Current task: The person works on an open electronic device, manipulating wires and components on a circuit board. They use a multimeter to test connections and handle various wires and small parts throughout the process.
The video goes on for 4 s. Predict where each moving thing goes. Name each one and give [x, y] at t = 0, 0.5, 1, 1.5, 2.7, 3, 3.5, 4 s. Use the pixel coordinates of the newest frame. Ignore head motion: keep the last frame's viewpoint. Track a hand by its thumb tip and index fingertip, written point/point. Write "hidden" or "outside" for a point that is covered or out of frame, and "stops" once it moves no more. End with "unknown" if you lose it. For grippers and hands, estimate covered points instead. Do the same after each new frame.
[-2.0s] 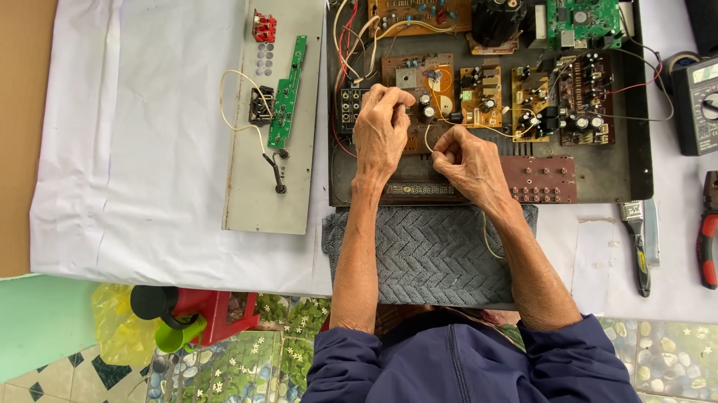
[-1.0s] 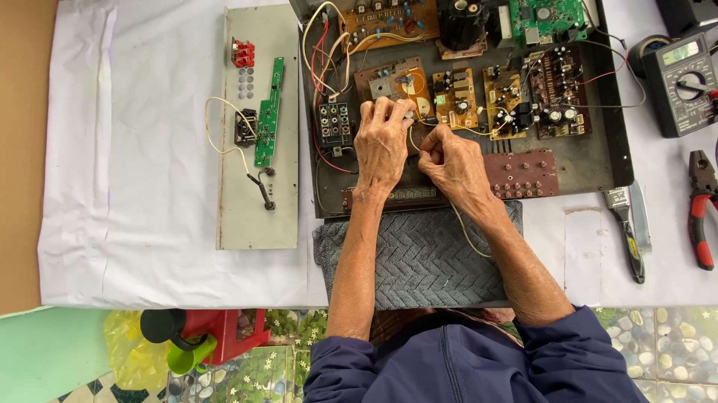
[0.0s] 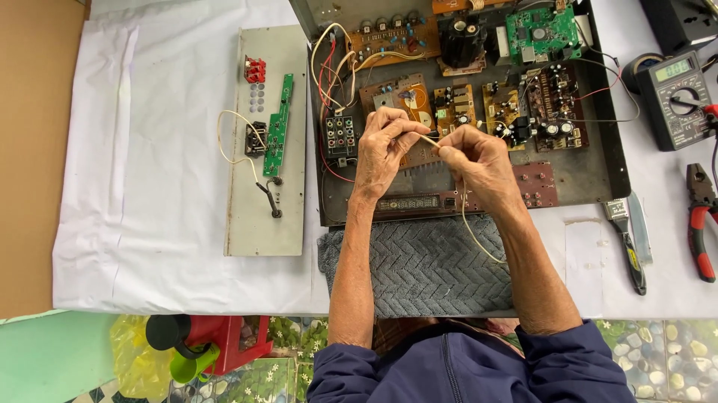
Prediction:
thin cream wire: [439, 147] [440, 143] [448, 134] [449, 132] [437, 140] stops
left hand: [418, 129]/[427, 128] [402, 121]/[405, 122] [410, 126]/[410, 129] [407, 126]/[406, 129] [412, 125]/[419, 149] [421, 130]/[424, 138] [421, 131]/[421, 135] [408, 126]/[405, 133]
right hand: [442, 151]/[441, 152] [444, 146]/[443, 146] [458, 133]/[456, 133] [457, 132]/[455, 131] [441, 140]/[440, 138] [440, 142]/[441, 142] stops

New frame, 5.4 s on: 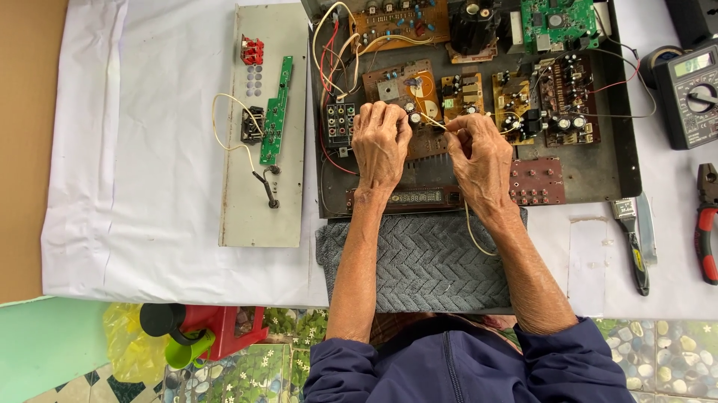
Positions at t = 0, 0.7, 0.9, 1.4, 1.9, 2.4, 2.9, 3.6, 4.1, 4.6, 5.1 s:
thin cream wire: [444, 128] [427, 147] [423, 147] [419, 143] [421, 147] [420, 146] [418, 141] stops
right hand: [450, 130]/[450, 129] [425, 153]/[424, 141] [424, 154]/[421, 141] [427, 156]/[419, 147] [426, 156]/[422, 135] [427, 154]/[420, 133] [427, 154]/[418, 140] [421, 154]/[419, 128] [428, 151]/[416, 133] stops

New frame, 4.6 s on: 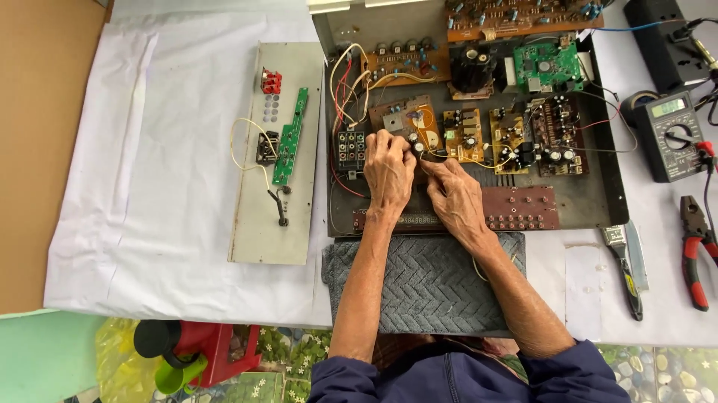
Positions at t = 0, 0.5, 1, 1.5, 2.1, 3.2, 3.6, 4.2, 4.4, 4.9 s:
left hand: [405, 156]/[404, 156] [405, 157]/[406, 154] [405, 160]/[406, 154] [404, 159]/[408, 155] [403, 161]/[406, 160] [402, 163]/[406, 162] [400, 173]/[410, 158] stops

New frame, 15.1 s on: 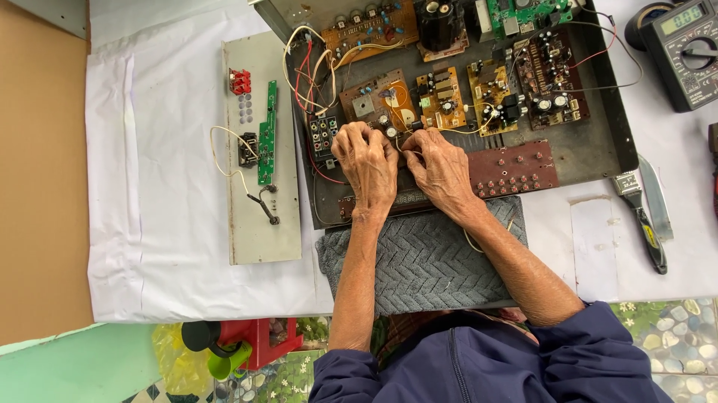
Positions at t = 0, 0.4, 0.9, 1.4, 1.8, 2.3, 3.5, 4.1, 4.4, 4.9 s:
left hand: [380, 148]/[380, 149] [383, 162]/[390, 152] stops

